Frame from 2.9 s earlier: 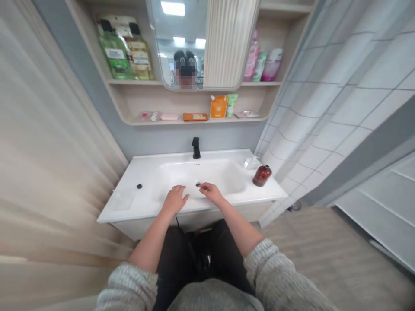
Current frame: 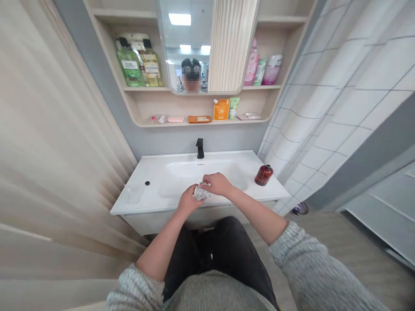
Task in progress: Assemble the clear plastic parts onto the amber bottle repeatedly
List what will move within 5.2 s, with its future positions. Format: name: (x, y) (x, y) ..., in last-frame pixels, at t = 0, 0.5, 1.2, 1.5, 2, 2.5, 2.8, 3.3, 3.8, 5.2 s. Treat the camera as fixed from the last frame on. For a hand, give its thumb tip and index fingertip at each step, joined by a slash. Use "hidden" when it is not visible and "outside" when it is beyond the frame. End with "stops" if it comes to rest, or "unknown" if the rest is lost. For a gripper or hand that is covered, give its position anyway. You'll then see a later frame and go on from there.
left hand: (201, 200)/(199, 186) (200, 194)/(198, 185) (201, 185)/(201, 183) (203, 190)/(197, 180) (203, 191)/(198, 179) (203, 191)/(198, 176) (203, 192)/(198, 177) (203, 192)/(198, 177) (203, 192)/(196, 175) (201, 185)/(204, 180)
right hand: (200, 187)/(204, 184) (202, 202)/(201, 186) (197, 196)/(199, 184) stops

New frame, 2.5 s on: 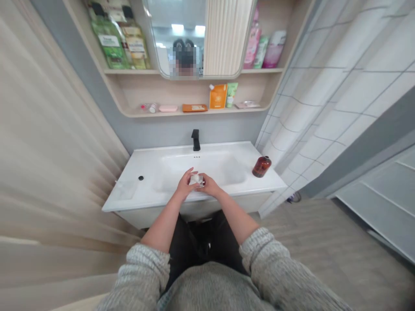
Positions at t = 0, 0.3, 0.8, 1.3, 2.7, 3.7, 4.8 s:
white pump head: (196, 177) (196, 177) (196, 177) (195, 177) (195, 176) (190, 172) (127, 193)
left hand: (200, 185)/(194, 170) (200, 186)/(194, 170) (200, 185)/(194, 171) (200, 185)/(192, 168) (197, 179)/(200, 173) (192, 172)/(196, 167) (134, 196)/(129, 197)

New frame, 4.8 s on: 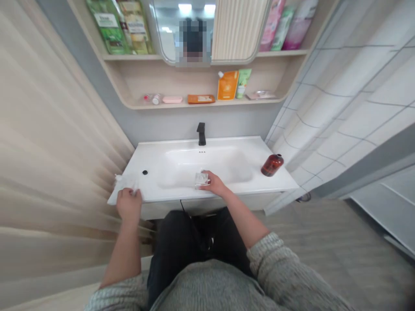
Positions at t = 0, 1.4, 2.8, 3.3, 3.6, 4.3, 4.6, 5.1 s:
clear square plastic bottle: (202, 180) (200, 180) (196, 177) (191, 175) (189, 173) (193, 172) stops
white pump head: (131, 187) (119, 178) stops
amber bottle: (272, 165) (272, 165) (270, 163) (229, 164) (210, 172) stops
left hand: (138, 191)/(134, 192) (202, 189)/(199, 177) (201, 187)/(194, 175) (196, 182)/(186, 171) (194, 180)/(184, 170) (199, 179)/(191, 168) (197, 177)/(190, 164) (195, 179)/(192, 164)
right hand: (199, 189)/(201, 176) (198, 191)/(198, 173) (260, 166)/(273, 162) (222, 169)/(228, 159) (207, 180)/(210, 169) (206, 183)/(208, 169) stops

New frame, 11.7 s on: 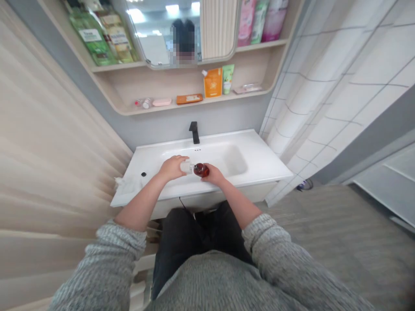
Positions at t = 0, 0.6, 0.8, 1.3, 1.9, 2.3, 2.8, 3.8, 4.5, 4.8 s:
clear square plastic bottle: (187, 167) (186, 166) (187, 167) (187, 167) (188, 165) (189, 163) (190, 161) (191, 160) stops
left hand: (187, 173)/(189, 158) (186, 173)/(190, 158) (186, 172)/(190, 158) (186, 172)/(191, 158) (186, 171)/(191, 157) (186, 168)/(192, 154) (188, 166)/(194, 153) (188, 164)/(196, 152) (190, 162)/(198, 152) (191, 161)/(199, 152)

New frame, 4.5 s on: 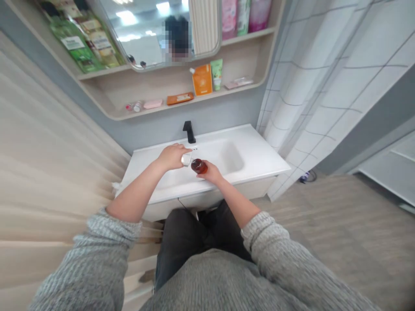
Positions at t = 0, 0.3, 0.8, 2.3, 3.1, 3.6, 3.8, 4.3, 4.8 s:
clear square plastic bottle: (186, 160) (187, 159) (189, 158) (195, 159) (196, 157) (183, 160) (176, 170) (170, 177) (137, 161)
left hand: (185, 163)/(192, 152) (185, 162)/(193, 152) (186, 160)/(196, 153) (192, 158)/(201, 155) (192, 160)/(201, 155) (185, 167)/(185, 152) (181, 175)/(171, 167) (176, 180)/(166, 171) (145, 165)/(135, 156)

